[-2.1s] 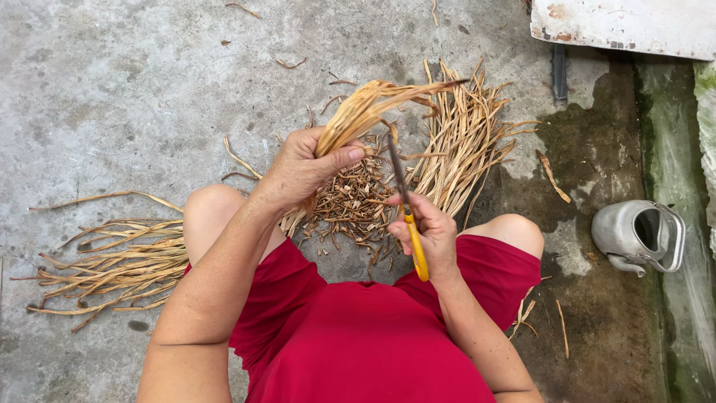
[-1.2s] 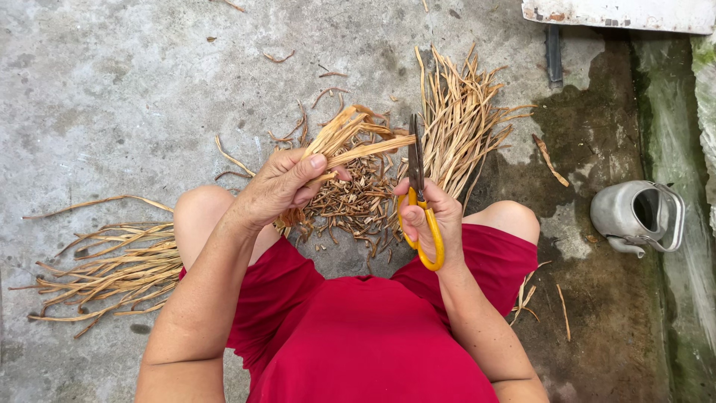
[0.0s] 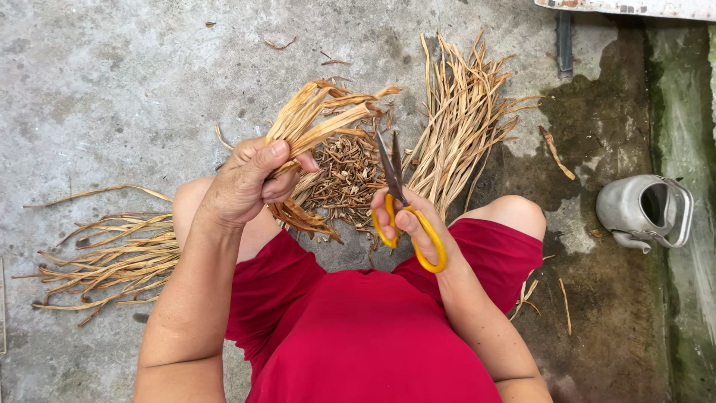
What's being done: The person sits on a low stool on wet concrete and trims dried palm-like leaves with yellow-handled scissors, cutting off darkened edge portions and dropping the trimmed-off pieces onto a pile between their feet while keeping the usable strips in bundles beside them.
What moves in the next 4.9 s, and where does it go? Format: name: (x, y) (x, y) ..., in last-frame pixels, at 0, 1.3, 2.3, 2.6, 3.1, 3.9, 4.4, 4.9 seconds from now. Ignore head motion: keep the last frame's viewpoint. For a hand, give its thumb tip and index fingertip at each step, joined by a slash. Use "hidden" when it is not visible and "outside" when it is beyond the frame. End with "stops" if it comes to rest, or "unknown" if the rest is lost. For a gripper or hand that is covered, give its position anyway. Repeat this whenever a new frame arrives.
yellow-handled scissors: (401, 201) (393, 191) (375, 184) (381, 187) (398, 170) (399, 162) (368, 185) (341, 156)
bunch of dried leaf strips: (285, 137) (308, 168) (270, 143) (251, 145) (237, 161) (259, 161) (185, 141) (259, 162)
left hand: (279, 144)/(307, 169) (301, 183)/(318, 206) (253, 144)/(290, 168) (228, 149)/(268, 173) (208, 168)/(252, 197) (241, 166)/(275, 189) (161, 147)/(209, 179) (233, 168)/(273, 199)
right hand: (406, 216)/(379, 204) (389, 195)/(373, 201) (394, 180)/(353, 197) (398, 180)/(372, 204) (403, 176)/(373, 170) (397, 158)/(386, 176) (365, 190)/(349, 193) (354, 144)/(316, 166)

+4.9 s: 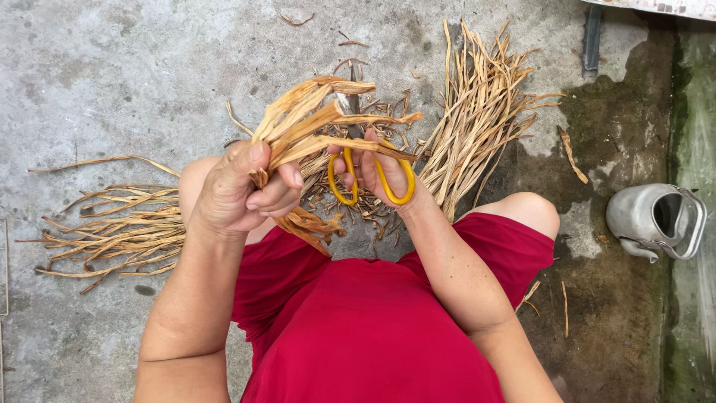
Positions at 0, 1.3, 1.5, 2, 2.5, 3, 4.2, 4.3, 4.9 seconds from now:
yellow-handled scissors: (359, 142) (403, 120) (396, 125) (376, 166) (366, 162) (456, 101) (611, 121) (622, 129) (628, 146)
bunch of dried leaf strips: (280, 142) (284, 175) (272, 164) (168, 107) (326, 114) (416, 131) (490, 86) (496, 82) (460, 165)
left hand: (252, 147)/(291, 182) (260, 183)/(289, 220) (245, 167)/(278, 202) (137, 95)/(188, 104) (316, 85)/(344, 97) (402, 201)/(406, 169) unknown
right hand: (374, 131)/(332, 151) (416, 125)/(382, 136) (401, 126)/(383, 147) (360, 165)/(361, 162) (341, 180)/(354, 139) (425, 105)/(430, 97) (633, 105)/(617, 97) (650, 114)/(632, 108) (651, 125)/(629, 127)

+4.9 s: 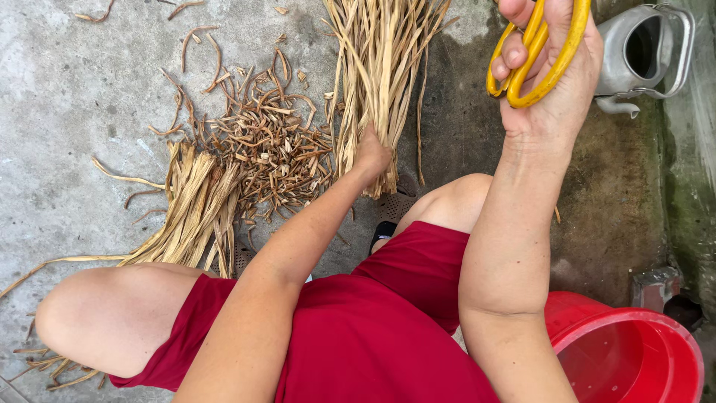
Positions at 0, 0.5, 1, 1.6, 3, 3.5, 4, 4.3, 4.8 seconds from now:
yellow-handled scissors: (545, 34) (533, 29) (510, 13) (524, 54) (407, 62) (334, 98) (311, 121) (325, 93) (330, 94)
bunch of broad dried leaves: hidden hidden hidden (181, 206) (110, 181) (142, 195) (256, 173) (257, 168) (261, 173)
left hand: (392, 151)/(371, 116) (379, 166)/(352, 133) (339, 187)/(336, 164) (190, 195)/(176, 185) (120, 150)/(138, 136) (93, 178)/(175, 127) (263, 158)/(282, 143) (271, 148)/(286, 143) (279, 152)/(284, 136)
right hand: outside/(541, 2) outside/(529, 1) outside (549, 23)/(521, 36) (392, 63)/(379, 28) (307, 120)/(311, 69) (278, 136)/(284, 95) (291, 113)/(300, 75) (291, 115)/(305, 68)

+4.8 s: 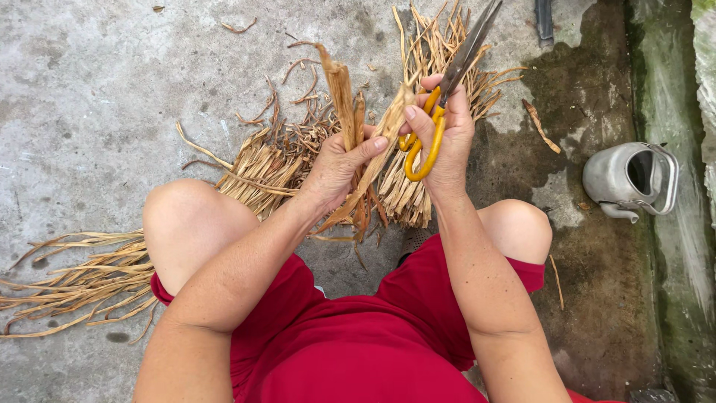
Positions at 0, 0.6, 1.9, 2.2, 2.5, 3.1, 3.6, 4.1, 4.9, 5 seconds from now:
yellow-handled scissors: (441, 103) (388, 134) (392, 127) (411, 117) (429, 105) (410, 137) (406, 138) (403, 140) (412, 123) (398, 129)
bunch of broad dried leaves: (358, 151) (334, 131) (336, 138) (343, 145) (345, 151) (304, 134) (297, 137) (284, 132) (283, 132) (290, 133)
left hand: (379, 140)/(382, 133) (351, 114)/(349, 104) (354, 123)/(351, 119) (364, 133)/(368, 129) (365, 139)/(379, 126) (337, 124)/(348, 105) (331, 136)/(346, 126) (317, 129)/(326, 113) (312, 125)/(325, 114) (312, 120)/(323, 130)
right hand: (408, 109)/(428, 83) (353, 153)/(389, 106) (366, 130)/(377, 120) (379, 125)/(395, 99) (394, 116)/(413, 90) (381, 159)/(395, 124) (380, 150)/(389, 133) (376, 163)/(385, 135) (387, 129)/(394, 120) (368, 138)/(381, 113)

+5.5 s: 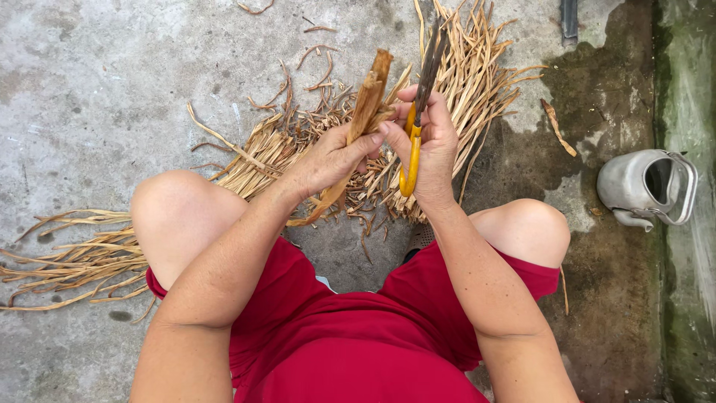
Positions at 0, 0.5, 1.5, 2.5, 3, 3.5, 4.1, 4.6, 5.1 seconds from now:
yellow-handled scissors: (416, 123) (459, 100) (446, 113) (394, 133) (390, 130) (426, 115) (445, 104) (446, 103) (433, 117)
bunch of broad dried leaves: (358, 137) (348, 131) (351, 128) (344, 121) (343, 118) (360, 129) stops
left hand: (379, 135)/(385, 142) (373, 120)/(377, 121) (380, 123)/(384, 118) (363, 104)/(365, 95) (363, 102)/(366, 98) (386, 126)/(376, 111) (381, 122)/(378, 114) (384, 127)/(386, 125) (385, 127)/(386, 125)
right hand: (383, 124)/(402, 97) (423, 110)/(442, 80) (405, 117)/(427, 84) (356, 150)/(391, 103) (360, 136)/(378, 114) (382, 123)/(411, 91) (409, 113)/(430, 83) (402, 117)/(430, 79) (394, 120)/(420, 87)

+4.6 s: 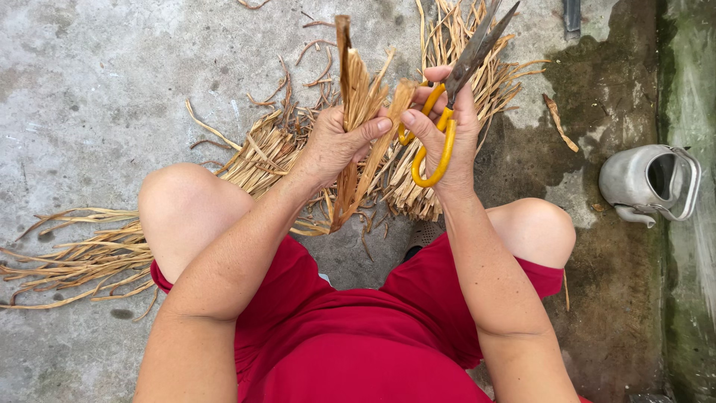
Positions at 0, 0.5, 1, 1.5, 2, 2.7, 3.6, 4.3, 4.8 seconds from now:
yellow-handled scissors: (449, 100) (435, 114) (391, 131) (393, 130) (369, 151) (445, 96) (392, 129) (421, 120) (436, 101)
bunch of broad dried leaves: (357, 129) (357, 130) (340, 117) (341, 115) (333, 109) (340, 123) (342, 118) (353, 124) (380, 139)
left hand: (385, 124)/(387, 121) (386, 124)/(387, 122) (362, 99)/(365, 98) (365, 102)/(370, 103) (348, 79)/(352, 80) (371, 113)/(372, 110) (366, 102)/(368, 97) (373, 109)/(372, 104) (393, 129)/(398, 115)
right hand: (403, 113)/(431, 75) (395, 116)/(422, 82) (353, 154)/(385, 102) (367, 135)/(375, 123) (339, 155)/(359, 124) (407, 114)/(425, 83) (355, 147)/(388, 112) (383, 120)/(407, 94) (403, 110)/(424, 89)

